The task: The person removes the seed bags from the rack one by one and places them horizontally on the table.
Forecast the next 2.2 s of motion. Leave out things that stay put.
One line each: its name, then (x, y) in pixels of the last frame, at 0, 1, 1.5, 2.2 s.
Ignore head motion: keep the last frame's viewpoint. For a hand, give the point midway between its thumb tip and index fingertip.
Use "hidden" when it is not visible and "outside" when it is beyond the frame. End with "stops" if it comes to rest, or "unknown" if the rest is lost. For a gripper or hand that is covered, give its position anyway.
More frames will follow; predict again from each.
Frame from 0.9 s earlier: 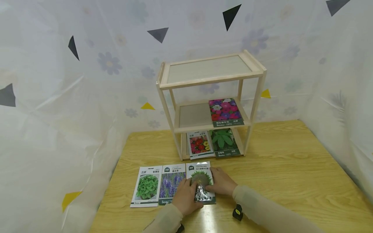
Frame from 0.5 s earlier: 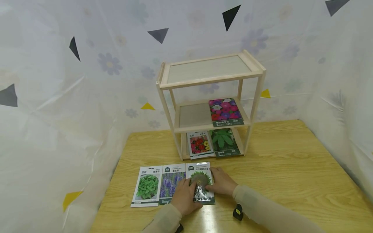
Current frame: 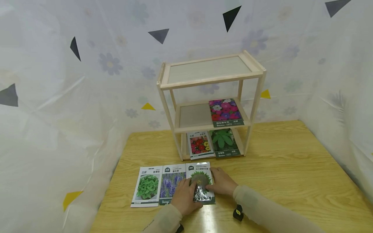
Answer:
left hand: (202, 193) (206, 173) (209, 145) (219, 125)
right hand: (209, 178) (224, 161) (240, 138) (236, 124)

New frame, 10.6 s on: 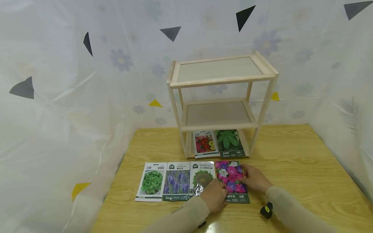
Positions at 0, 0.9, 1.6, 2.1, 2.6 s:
left hand: (228, 200) (228, 198) (228, 198) (222, 176) (209, 151)
right hand: (241, 172) (240, 172) (240, 172) (238, 173) (218, 148)

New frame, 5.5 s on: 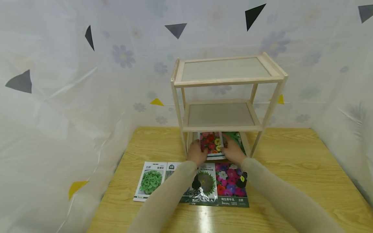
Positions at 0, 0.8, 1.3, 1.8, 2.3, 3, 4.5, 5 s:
white seed packet with red and yellow flowers: (212, 144) (223, 151) (227, 154) (232, 160) (236, 166) (243, 177) (263, 186) (261, 185)
left hand: (204, 144) (215, 152) (219, 158) (229, 172) (232, 177) (239, 191) (262, 201) (261, 203)
right hand: (223, 140) (234, 137) (237, 139) (243, 144) (245, 149) (252, 160) (267, 170) (265, 169)

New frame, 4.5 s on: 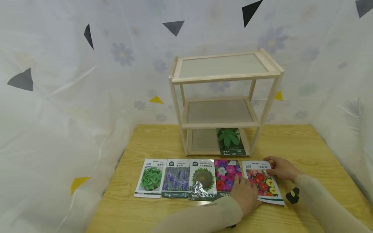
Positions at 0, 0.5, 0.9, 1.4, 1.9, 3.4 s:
left hand: (261, 196) (260, 199) (260, 199) (260, 199) (262, 198) (224, 149)
right hand: (266, 166) (264, 165) (264, 165) (264, 165) (265, 161) (233, 141)

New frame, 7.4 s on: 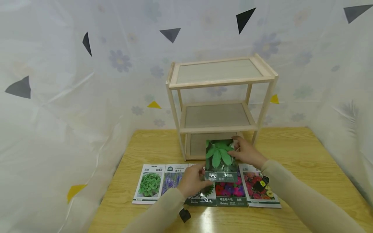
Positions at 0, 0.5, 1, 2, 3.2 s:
dark green mimosa leaf seed packet: (221, 161) (229, 166) (237, 169) (263, 176) (287, 182)
left hand: (212, 172) (219, 182) (228, 185) (258, 191) (289, 201)
right hand: (232, 144) (240, 149) (246, 152) (268, 158) (286, 165)

